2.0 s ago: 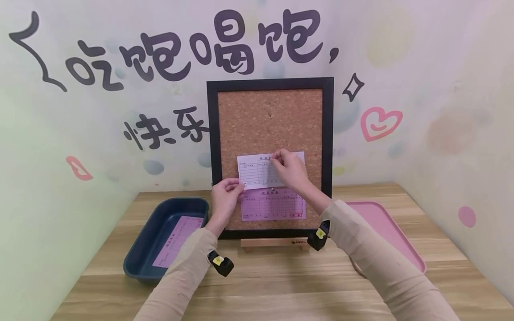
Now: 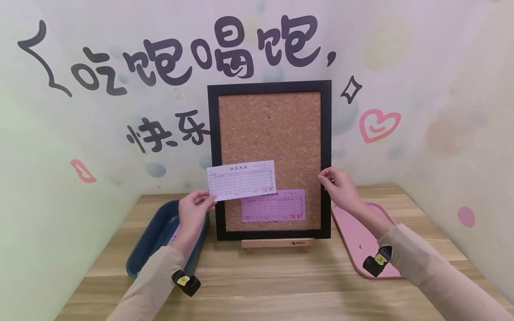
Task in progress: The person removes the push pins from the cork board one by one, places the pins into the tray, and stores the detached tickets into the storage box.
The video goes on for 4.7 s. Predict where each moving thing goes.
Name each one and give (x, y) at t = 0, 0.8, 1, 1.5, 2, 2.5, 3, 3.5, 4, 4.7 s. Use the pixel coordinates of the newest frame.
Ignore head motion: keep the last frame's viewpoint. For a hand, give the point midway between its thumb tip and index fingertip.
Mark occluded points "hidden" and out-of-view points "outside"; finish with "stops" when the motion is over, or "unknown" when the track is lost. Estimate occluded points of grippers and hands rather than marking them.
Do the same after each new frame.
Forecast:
white paper ticket: (242, 180) (203, 191) (191, 190) (179, 192) (173, 198) (167, 205) (165, 211) (170, 217) (175, 222) (168, 228)
small metal push pin: (319, 176) (340, 184) (345, 185) (351, 190) (355, 200) (357, 213) (361, 224) (361, 231) (362, 235) (363, 239)
left hand: (213, 195) (175, 207) (165, 209) (153, 213) (147, 218) (144, 225) (142, 230) (144, 234) (150, 239) (146, 241)
right hand: (319, 177) (341, 183) (346, 185) (352, 191) (356, 200) (358, 213) (362, 225) (362, 232) (363, 236) (365, 239)

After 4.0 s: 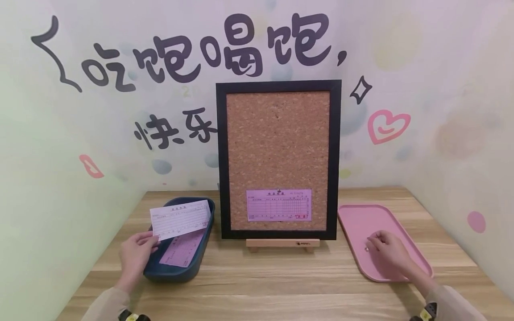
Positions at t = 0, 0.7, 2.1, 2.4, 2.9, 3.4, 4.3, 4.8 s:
white paper ticket: (181, 219) (173, 225) (182, 234) (183, 235) (184, 236) stops
left hand: (156, 235) (152, 237) (166, 244) (168, 246) (170, 248) (171, 248) (170, 242) (178, 231)

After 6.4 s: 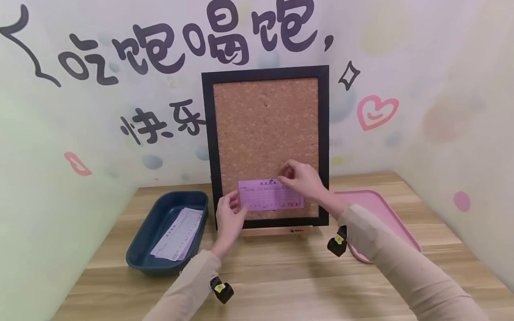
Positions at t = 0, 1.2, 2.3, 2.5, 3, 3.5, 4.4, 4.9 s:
left hand: (243, 198) (244, 203) (246, 207) stops

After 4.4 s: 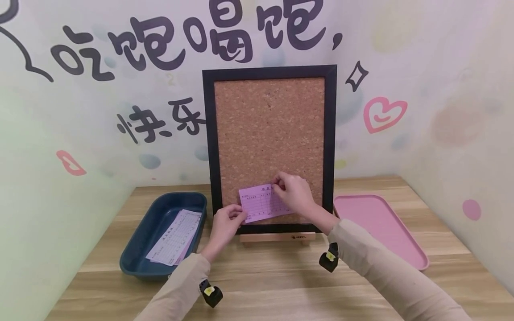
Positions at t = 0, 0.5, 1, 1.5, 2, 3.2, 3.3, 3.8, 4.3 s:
purple paper ticket: (271, 202) (272, 201) (272, 201) (269, 200) (223, 194) (157, 224) (157, 225) (168, 232) (172, 237)
small metal push pin: (272, 185) (273, 185) (273, 185) (279, 188) (317, 195) (366, 220) (367, 222) (365, 234) (367, 241)
left hand: (246, 212) (246, 213) (246, 212) (241, 212) (195, 212) (140, 239) (141, 240) (150, 244) (154, 247)
right hand: (273, 184) (273, 185) (273, 186) (278, 190) (315, 196) (366, 219) (366, 222) (365, 237) (368, 244)

